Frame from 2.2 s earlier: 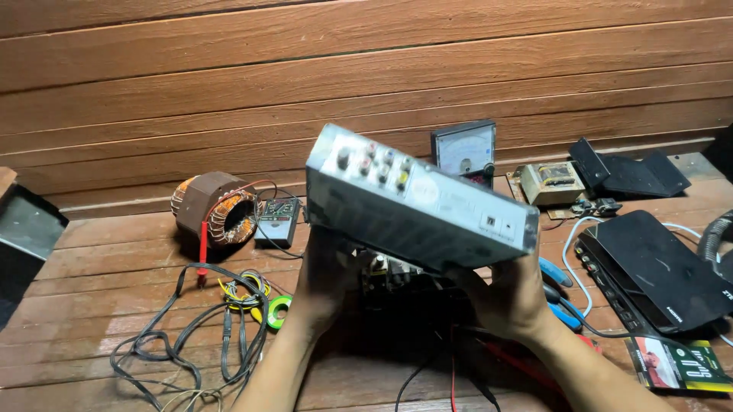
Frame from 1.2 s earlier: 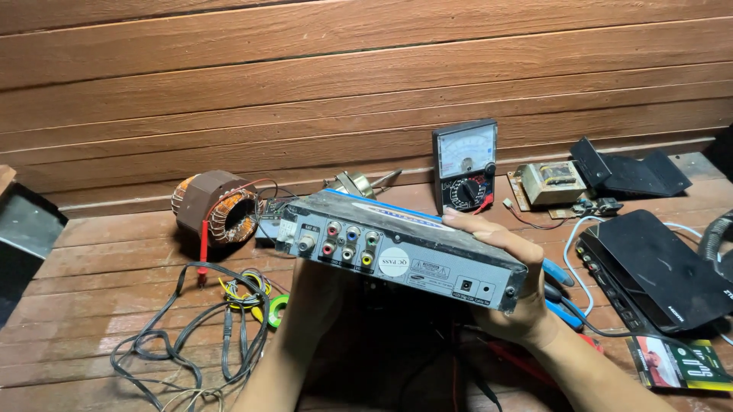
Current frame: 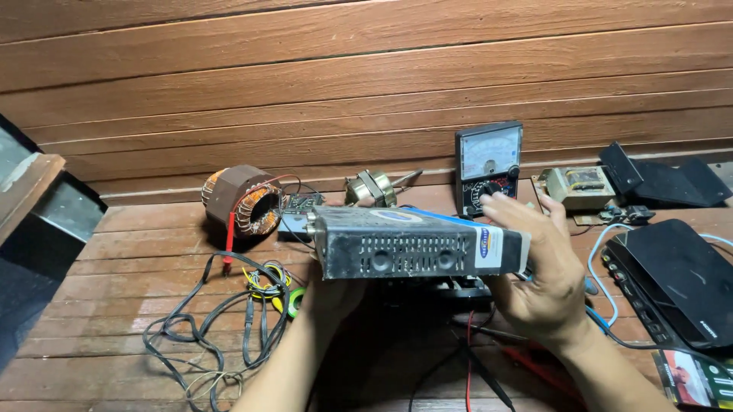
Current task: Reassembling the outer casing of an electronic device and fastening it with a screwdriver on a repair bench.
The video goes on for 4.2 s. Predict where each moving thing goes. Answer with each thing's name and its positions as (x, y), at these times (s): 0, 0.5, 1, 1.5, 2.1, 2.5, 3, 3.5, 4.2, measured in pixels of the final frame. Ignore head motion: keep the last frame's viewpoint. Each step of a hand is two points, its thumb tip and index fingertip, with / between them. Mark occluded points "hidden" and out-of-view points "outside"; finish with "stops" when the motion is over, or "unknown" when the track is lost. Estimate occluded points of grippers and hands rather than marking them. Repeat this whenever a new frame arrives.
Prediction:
black Indovision set-top box with blue stripe: (415, 241) (416, 231) (423, 222) (425, 219) (413, 237) (419, 244) (408, 232) (404, 224) (405, 224)
left hand: (342, 244)/(347, 203) (348, 244)/(361, 221) (350, 236)/(363, 212) (350, 241)/(353, 211) (376, 276)/(321, 212) (386, 252)/(327, 222) (379, 263)/(323, 227) (377, 261)/(324, 221) (382, 253)/(327, 217)
right hand: (486, 257)/(495, 212) (478, 259)/(489, 219) (478, 257)/(488, 219) (472, 252)/(489, 212) (484, 235)/(491, 201) (475, 249)/(494, 176) (537, 197)/(533, 170) (506, 294)/(512, 219) (480, 260)/(493, 221)

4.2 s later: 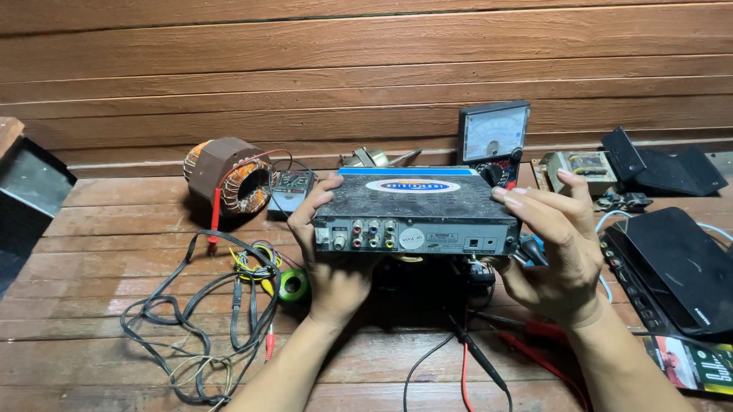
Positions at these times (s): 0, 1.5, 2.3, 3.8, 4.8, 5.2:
black Indovision set-top box with blue stripe: (415, 208) (421, 208) (429, 209) (429, 207) (437, 223) (435, 220)
left hand: (389, 239)/(330, 199) (393, 234)/(333, 191) (394, 240)/(344, 200) (398, 241)/(344, 200) (388, 277)/(373, 242) (387, 277)/(363, 239)
right hand: (493, 249)/(510, 207) (495, 245)/(514, 191) (500, 241)/(523, 194) (501, 242)/(519, 192) (535, 198)/(494, 208) (518, 213)/(487, 201)

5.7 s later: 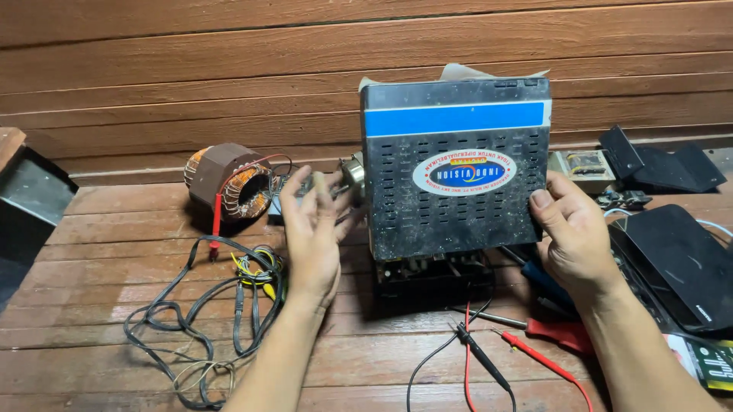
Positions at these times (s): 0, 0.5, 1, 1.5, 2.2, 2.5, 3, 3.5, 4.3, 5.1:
black Indovision set-top box with blue stripe: (456, 166) (428, 202) (406, 163) (447, 163) (508, 143) (541, 146) (463, 203) (438, 224) (358, 173) (384, 193)
left hand: (330, 193)/(315, 170) (374, 216)/(380, 193) (342, 214)/(342, 190) (394, 239)/(380, 215) (290, 217)/(328, 198) (282, 208)/(314, 194) (344, 210)/(379, 210) (355, 219)/(366, 189) (333, 215)/(331, 196) (366, 227)/(377, 207)
right hand: (537, 194)/(517, 174) (517, 210)/(503, 185) (523, 225)/(500, 194) (463, 249)/(462, 216) (556, 207)/(535, 181) (596, 193)/(579, 151) (548, 209)/(517, 195) (561, 187)/(499, 198) (481, 222)/(477, 198) (449, 260)/(447, 212)

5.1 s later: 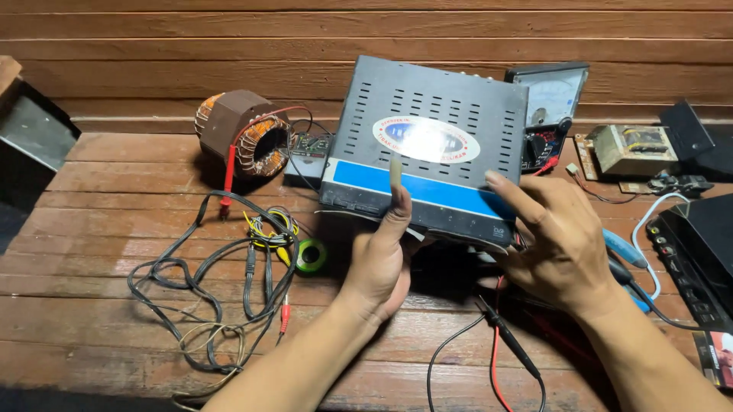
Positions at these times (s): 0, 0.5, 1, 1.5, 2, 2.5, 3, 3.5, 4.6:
black Indovision set-top box with blue stripe: (424, 151) (433, 149) (441, 145) (444, 151) (445, 151) (441, 152) (437, 152) (437, 156) (433, 165)
left hand: (403, 188)/(409, 170) (413, 200)/(415, 178) (417, 216)/(426, 198) (421, 228)/(428, 212) (423, 231)/(432, 218) (424, 216)/(432, 194) (416, 201)/(418, 172) (411, 196)/(425, 173) (410, 197)/(429, 180)
right hand: (491, 232)/(499, 176) (517, 217)/(506, 176) (543, 208)/(518, 175) (520, 221)/(522, 179) (524, 220)/(527, 179) (517, 235)/(520, 172) (523, 214)/(512, 170) (531, 214)/(509, 168) (510, 222)/(506, 167)

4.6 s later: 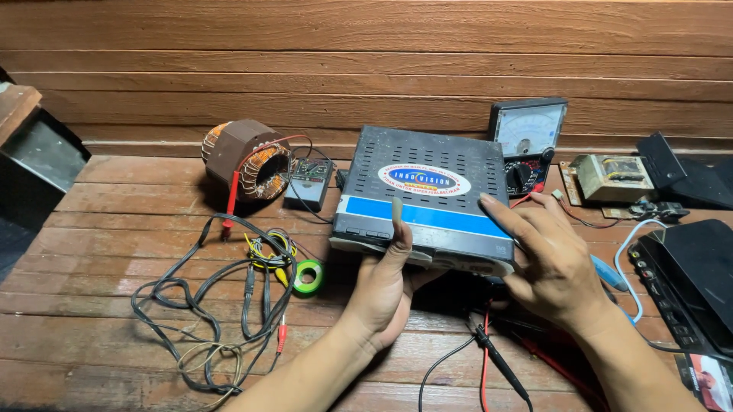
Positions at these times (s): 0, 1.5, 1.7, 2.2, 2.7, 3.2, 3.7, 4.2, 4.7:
black Indovision set-top box with blue stripe: (424, 197) (450, 202) (454, 203) (453, 203) (443, 196) (436, 198) stops
left hand: (402, 227)/(421, 209) (343, 207)/(406, 193) (348, 205)/(407, 190) (346, 201)/(403, 183) (331, 182)/(396, 174) (378, 206)/(407, 187) (373, 209)/(400, 190) (357, 202)/(384, 185) (359, 201)/(389, 187)
right hand: (495, 251)/(490, 200) (516, 245)/(513, 194) (510, 248)/(512, 193) (510, 249)/(510, 194) (519, 248)/(522, 201) (519, 239)/(524, 180) (509, 239)/(513, 215) (523, 246)/(517, 245) (525, 244)/(520, 244)

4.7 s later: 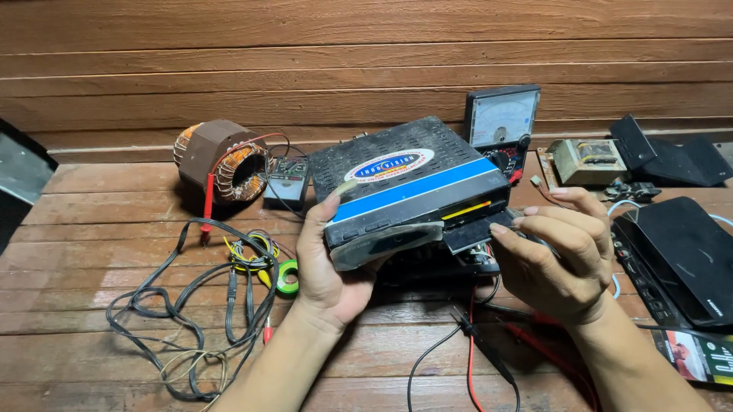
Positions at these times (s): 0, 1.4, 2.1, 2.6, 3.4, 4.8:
left hand: (334, 197)/(365, 181) (378, 215)/(392, 187) (368, 220)/(384, 201) (358, 227)/(384, 209) (339, 207)/(364, 197) (349, 208)/(374, 201)
right hand: (499, 231)/(495, 231) (483, 234)/(479, 227) (475, 232)/(477, 228) (497, 212)/(501, 210) (512, 240)/(540, 223) (516, 228)/(561, 214)

